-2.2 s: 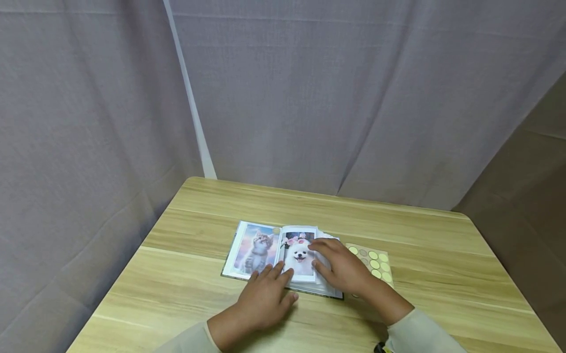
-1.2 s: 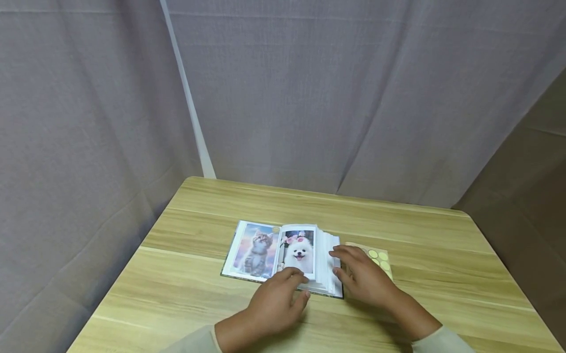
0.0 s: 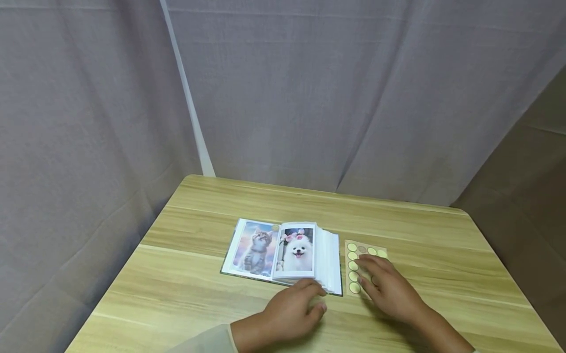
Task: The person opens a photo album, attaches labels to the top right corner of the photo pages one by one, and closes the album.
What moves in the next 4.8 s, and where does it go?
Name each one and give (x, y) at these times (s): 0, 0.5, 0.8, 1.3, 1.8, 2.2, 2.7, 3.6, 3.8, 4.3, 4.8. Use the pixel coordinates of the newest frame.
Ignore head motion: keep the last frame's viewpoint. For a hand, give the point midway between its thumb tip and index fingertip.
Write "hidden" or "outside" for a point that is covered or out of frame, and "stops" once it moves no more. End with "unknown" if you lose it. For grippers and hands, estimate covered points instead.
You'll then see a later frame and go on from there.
sheet of round gold stickers: (359, 264) (359, 264) (359, 264) (359, 264) (359, 264) (359, 264) (359, 264) (379, 271) (378, 270) (376, 274) (377, 276)
left hand: (334, 297) (340, 298) (344, 299) (346, 299) (358, 298) (362, 298) (365, 292) (360, 273) (362, 272) (372, 277) (372, 281)
right hand: (365, 267) (374, 273) (378, 274) (383, 275) (388, 276) (390, 278) (388, 279) (388, 281) (387, 281) (383, 279) (379, 275)

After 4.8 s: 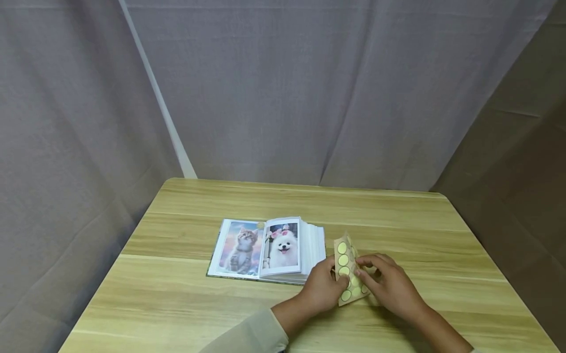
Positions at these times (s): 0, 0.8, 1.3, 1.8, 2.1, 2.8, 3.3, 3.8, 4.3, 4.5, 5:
sheet of round gold stickers: (349, 270) (350, 275) (347, 273) (349, 277) (348, 276) (347, 278) (349, 278) (355, 275) stops
round gold sticker: hidden hidden hidden hidden (355, 272) (354, 273) (355, 275) (372, 267) stops
left hand: (357, 271) (359, 273) (358, 275) (359, 276) (358, 274) (355, 271) (353, 270) (349, 268) (354, 274) (354, 276) (351, 281)
right hand: (364, 265) (365, 270) (365, 269) (364, 271) (365, 272) (367, 277) (371, 277) (385, 268) stops

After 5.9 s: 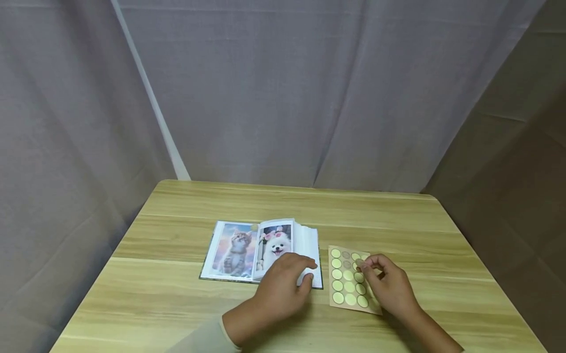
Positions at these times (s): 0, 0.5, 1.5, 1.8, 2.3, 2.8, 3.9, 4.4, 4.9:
round gold sticker: (359, 263) (358, 264) (349, 257) (344, 254) (336, 249) (331, 243) (321, 235) (316, 232) (312, 230)
left hand: (323, 270) (305, 272) (306, 287) (307, 286) unknown
right hand: (371, 264) (371, 265) (362, 257) (356, 254) (348, 249) (345, 244) (335, 237) (331, 233) (325, 231)

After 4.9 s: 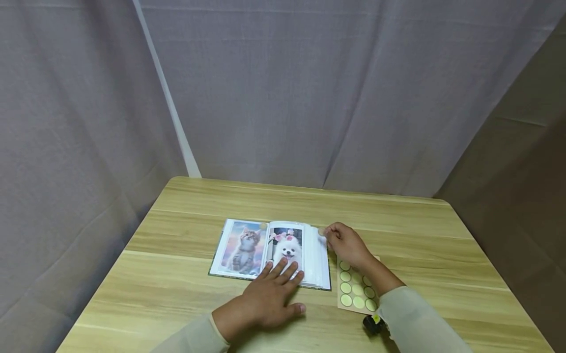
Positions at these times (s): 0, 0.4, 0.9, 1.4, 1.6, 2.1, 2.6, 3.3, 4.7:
round gold sticker: (321, 231) (320, 231) (316, 230) (312, 229) (311, 229) (309, 228) (306, 227) (301, 226) (299, 226)
right hand: (334, 233) (334, 231) (329, 230) (327, 229) (325, 229) (323, 227) (321, 226) (316, 224) (312, 227)

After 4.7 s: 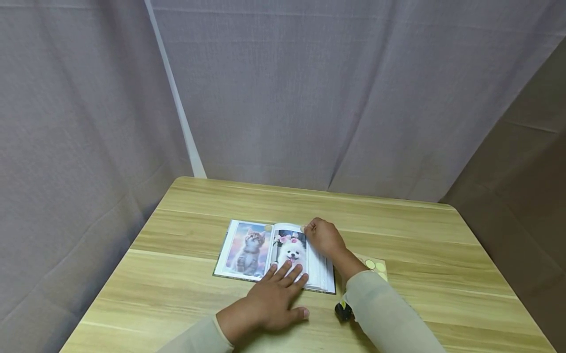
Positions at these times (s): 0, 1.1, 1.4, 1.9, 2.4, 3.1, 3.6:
right hand: (317, 229) (317, 237) (319, 248) (320, 268) stops

